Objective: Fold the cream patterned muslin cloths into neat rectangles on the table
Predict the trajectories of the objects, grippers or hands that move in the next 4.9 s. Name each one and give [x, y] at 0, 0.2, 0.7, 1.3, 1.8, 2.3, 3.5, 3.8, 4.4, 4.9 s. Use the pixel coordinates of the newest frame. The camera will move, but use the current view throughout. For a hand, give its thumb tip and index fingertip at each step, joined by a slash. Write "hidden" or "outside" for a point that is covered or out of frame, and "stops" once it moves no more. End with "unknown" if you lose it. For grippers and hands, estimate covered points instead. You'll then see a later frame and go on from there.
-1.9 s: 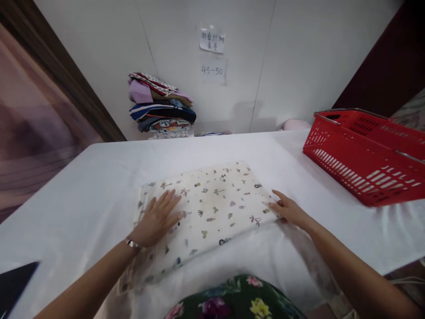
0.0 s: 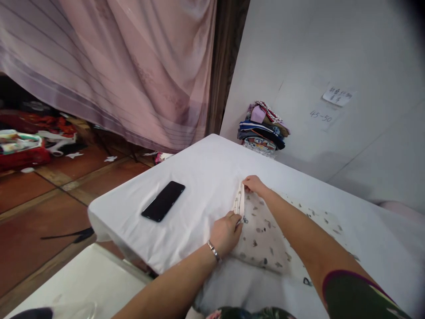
left hand: [240, 225]/[242, 223] [240, 225]/[242, 224] [241, 227]/[246, 218] [238, 224]/[241, 219] [241, 226]/[245, 222] [235, 220]/[237, 217] [233, 224]/[233, 225] [233, 220]/[232, 222] [237, 225]/[234, 219] [238, 222]/[235, 218]
right hand: [243, 184]/[242, 187] [241, 183]/[241, 187] [245, 186]/[244, 188] [242, 187]/[237, 184] [239, 186]/[242, 186] [244, 190]/[240, 186] [243, 183]/[243, 183] [242, 185]/[242, 182] [244, 183]/[243, 178] [244, 184]/[244, 184]

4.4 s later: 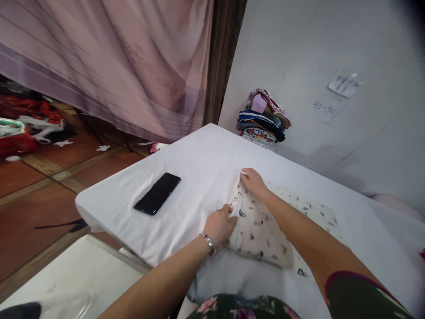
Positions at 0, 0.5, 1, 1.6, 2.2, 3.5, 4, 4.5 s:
cream patterned muslin cloth: [274, 226] [275, 227] [271, 230] [279, 229] [275, 222] [284, 231] [325, 225] [333, 245]
left hand: [234, 218]/[231, 212] [236, 216]/[233, 211] [231, 218]/[227, 212] [236, 216]/[227, 212] [236, 218]/[224, 210] [258, 196]/[251, 198] [384, 215]/[353, 212] [322, 242]/[317, 227]
right hand: [242, 176]/[241, 171] [242, 176]/[243, 176] [242, 175]/[243, 170] [259, 184]/[260, 176] [298, 198]/[299, 192] [277, 217]/[275, 203] [361, 221]/[327, 205] [368, 245]/[330, 234]

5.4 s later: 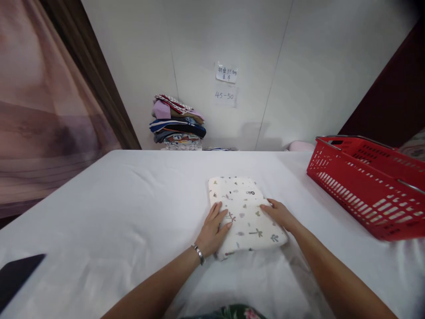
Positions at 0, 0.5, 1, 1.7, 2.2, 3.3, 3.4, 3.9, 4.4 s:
cream patterned muslin cloth: [244, 214] [243, 215] [239, 214] [200, 206] stops
left hand: [228, 224]/[227, 210] [217, 193]/[212, 189] [219, 175]/[212, 171] [231, 195]/[228, 196] [231, 188]/[230, 192] [238, 191]/[235, 192] [238, 192]/[234, 192] [235, 191]/[234, 191] [236, 197]/[236, 192]
right hand: [262, 205]/[264, 201] [261, 205]/[265, 209] [255, 212]/[255, 208] [243, 190]/[242, 191] [240, 188]/[241, 191] [241, 189]/[238, 187] stops

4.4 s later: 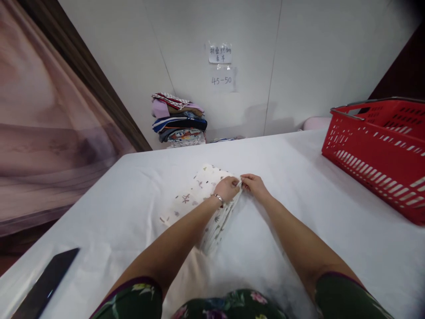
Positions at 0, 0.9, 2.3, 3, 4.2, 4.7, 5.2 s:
cream patterned muslin cloth: [201, 199] [208, 206] [211, 205] [205, 204] [206, 210] [203, 208] [179, 209]
left hand: [237, 188]/[237, 183] [189, 259]/[192, 247] [166, 246]/[169, 227] [159, 222]/[165, 214] [188, 212]/[181, 201] [168, 201]/[168, 199] [199, 206]/[199, 203]
right hand: [241, 178]/[240, 179] [243, 181]/[242, 177] [243, 183]/[242, 181] [199, 254]/[191, 232] [207, 176]/[208, 169] [223, 184]/[230, 182] [229, 193]/[235, 199]

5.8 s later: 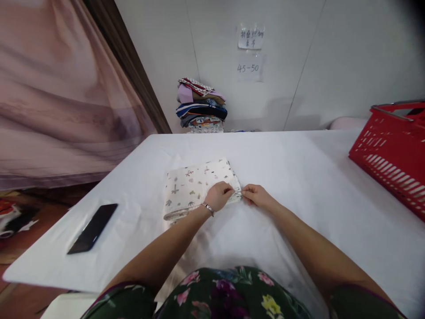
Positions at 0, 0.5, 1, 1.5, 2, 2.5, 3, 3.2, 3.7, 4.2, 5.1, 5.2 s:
left hand: [233, 191]/[234, 193] [235, 191]/[236, 193] [234, 189]/[234, 192] [238, 193]/[236, 193] [237, 193]/[236, 188] [238, 194]/[237, 190] [228, 183]/[230, 179] [230, 185]/[233, 182] [236, 192]/[239, 190] [239, 193]/[242, 190] [188, 213]/[191, 204] [180, 217]/[182, 207]

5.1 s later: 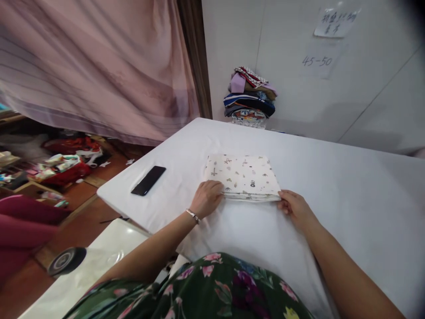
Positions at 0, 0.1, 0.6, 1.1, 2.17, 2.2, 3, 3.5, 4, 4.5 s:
cream patterned muslin cloth: [242, 177] [241, 177] [239, 177] [240, 177] [238, 180] [238, 180] [239, 181] [238, 179] [238, 179] [222, 182]
left hand: [221, 195]/[225, 187] [214, 195]/[217, 187] [207, 196]/[211, 193] [215, 181]/[217, 176] [226, 168]/[221, 159] [226, 167]/[221, 158] [225, 168]/[221, 159] [211, 173]/[208, 168] [216, 174]/[210, 174] [202, 169]/[198, 168]
right hand: [278, 193]/[277, 194] [278, 193]/[277, 194] [278, 192]/[279, 194] [277, 195]/[278, 197] [251, 171]/[258, 162] [251, 171]/[258, 162] [251, 160]/[257, 154] [275, 176]/[278, 176] [269, 179]/[271, 186] [251, 204]/[256, 206]

